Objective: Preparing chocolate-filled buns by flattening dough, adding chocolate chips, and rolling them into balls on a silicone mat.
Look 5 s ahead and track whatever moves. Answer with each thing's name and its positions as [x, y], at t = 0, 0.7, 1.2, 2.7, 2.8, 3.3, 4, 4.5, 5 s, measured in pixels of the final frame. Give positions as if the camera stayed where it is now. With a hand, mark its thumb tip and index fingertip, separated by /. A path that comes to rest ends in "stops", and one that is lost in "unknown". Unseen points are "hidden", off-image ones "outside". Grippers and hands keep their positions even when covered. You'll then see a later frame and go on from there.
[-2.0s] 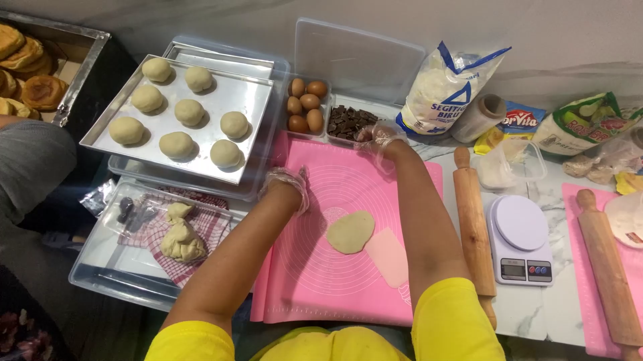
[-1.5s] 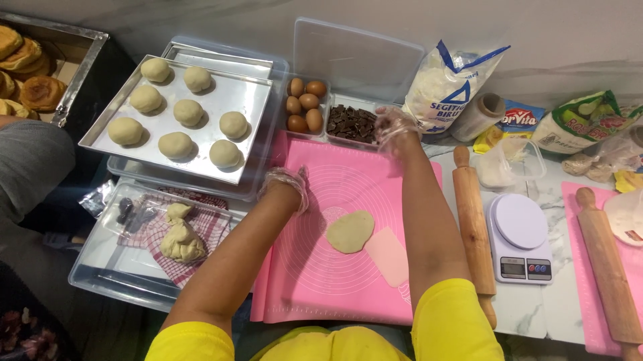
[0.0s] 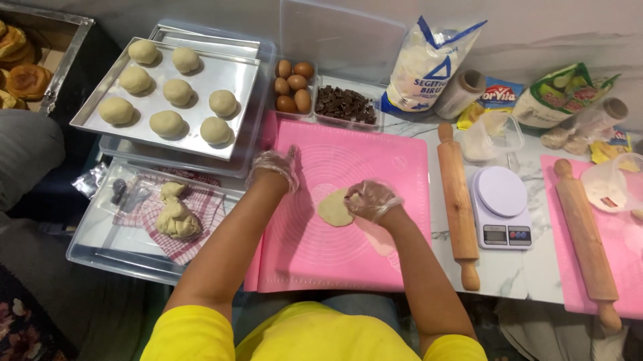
small bunch of dark chocolate chunks: [355, 201] [345, 203] [338, 204] [342, 207] stops
left hand: [289, 181]/[290, 154] [327, 240]/[317, 209] [329, 229]/[322, 201] [329, 226]/[321, 203] [332, 225]/[322, 202] [335, 222]/[326, 197] [335, 221]/[331, 198] [335, 219]/[335, 198] [336, 220]/[339, 210]
right hand: [345, 206]/[347, 198] [333, 204]/[336, 195] [355, 207]/[357, 188] [345, 203]/[341, 193] [345, 203]/[341, 191] [344, 200]/[341, 186] [351, 200]/[352, 193] [344, 213]/[339, 202] [355, 208]/[350, 201]

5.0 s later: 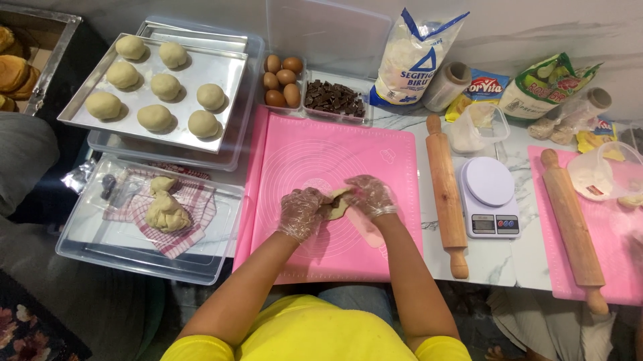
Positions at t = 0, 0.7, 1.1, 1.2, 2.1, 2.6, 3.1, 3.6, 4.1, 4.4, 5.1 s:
right hand: [344, 202]/[340, 195] [336, 201]/[333, 194] [349, 207]/[351, 200] [340, 200]/[341, 196] [342, 208]/[346, 205] [333, 201]/[340, 205] [338, 219]/[343, 217] [336, 215]/[339, 218] [339, 214]/[345, 207] [330, 223]/[337, 219] [337, 210]/[340, 208]

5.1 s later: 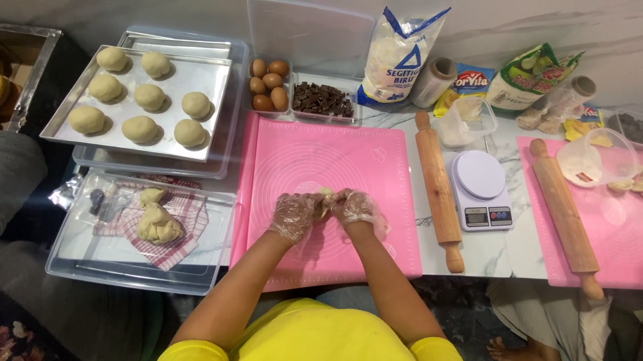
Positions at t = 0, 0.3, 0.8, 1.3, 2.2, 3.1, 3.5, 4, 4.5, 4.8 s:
piece of pale bun dough: [325, 202] [327, 201] [327, 199] [325, 198] [325, 198] [331, 197] [329, 198] [327, 198] [339, 187] [335, 199]
left hand: [320, 209]/[325, 204] [327, 211]/[326, 209] [317, 212]/[319, 211] [315, 209]/[326, 205] [311, 211]/[319, 201] [325, 209]/[325, 188] [325, 207]/[326, 197] [317, 209]/[319, 195] [323, 240]/[301, 210] [324, 242]/[305, 208]
right hand: [331, 209]/[334, 207] [330, 215]/[333, 208] [324, 215]/[327, 219] [328, 197]/[331, 193] [324, 209]/[326, 204] [336, 193]/[333, 189] [333, 197]/[332, 193] [323, 213]/[322, 194] [331, 190]/[331, 179] [343, 180]/[341, 169]

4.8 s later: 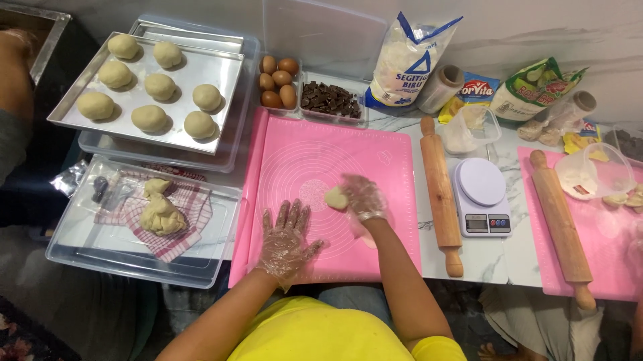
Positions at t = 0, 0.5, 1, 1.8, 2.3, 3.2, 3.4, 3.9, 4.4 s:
piece of pale bun dough: [338, 199] [339, 196] [343, 218] [339, 235] [341, 230] [346, 230] [346, 234] stops
left hand: [327, 240]/[309, 206] [330, 241]/[309, 207] [330, 195]/[349, 199] [332, 213]/[348, 215] [334, 219]/[344, 215] [351, 237]/[350, 213] [347, 231]/[349, 215] [345, 219]/[365, 220] [342, 227]/[355, 228]
right hand: [346, 181]/[344, 170] [326, 198]/[331, 180] [320, 221]/[334, 200] [313, 234]/[332, 215] [322, 256]/[333, 207] [321, 233]/[335, 210] [317, 235]/[322, 218] [327, 249]/[357, 209] [336, 217]/[346, 216]

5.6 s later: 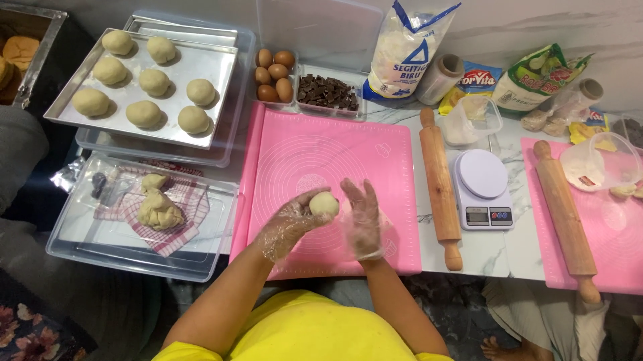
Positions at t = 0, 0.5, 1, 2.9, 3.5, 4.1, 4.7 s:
piece of pale bun dough: [323, 206] [329, 208] [334, 216] [317, 232] [320, 234] [322, 241] [310, 242]
left hand: [332, 220]/[327, 189] [325, 201]/[329, 186] [330, 203]/[333, 194] [307, 196]/[338, 203] [302, 196]/[339, 190] [302, 195]/[333, 180] [300, 207]/[335, 179]
right hand: [334, 215]/[367, 178] [337, 212]/[340, 193] [326, 223]/[340, 197] [345, 204]/[350, 190] [347, 211]/[326, 181] [342, 217]/[322, 196] [350, 211]/[332, 197]

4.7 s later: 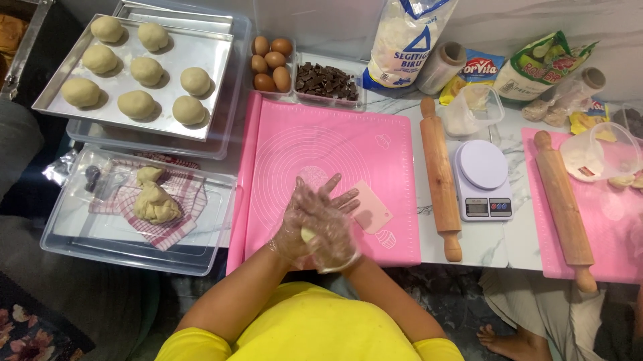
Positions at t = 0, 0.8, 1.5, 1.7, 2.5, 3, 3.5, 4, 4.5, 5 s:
piece of pale bun dough: [310, 234] hidden hidden hidden hidden hidden hidden [306, 182] hidden hidden
left hand: [300, 199]/[335, 170] [309, 196]/[303, 175] [319, 232]/[303, 196] [318, 228]/[294, 194] [322, 234]/[296, 200] [320, 238]/[297, 200] [321, 231]/[296, 198] stops
right hand: [350, 203]/[332, 188] [317, 186]/[322, 181] [276, 203]/[280, 166] [284, 173]/[291, 146] [275, 216]/[276, 176] [281, 213]/[283, 175] [287, 202]/[291, 167] [373, 162]/[357, 145] [293, 175]/[293, 147] [289, 174]/[293, 145]

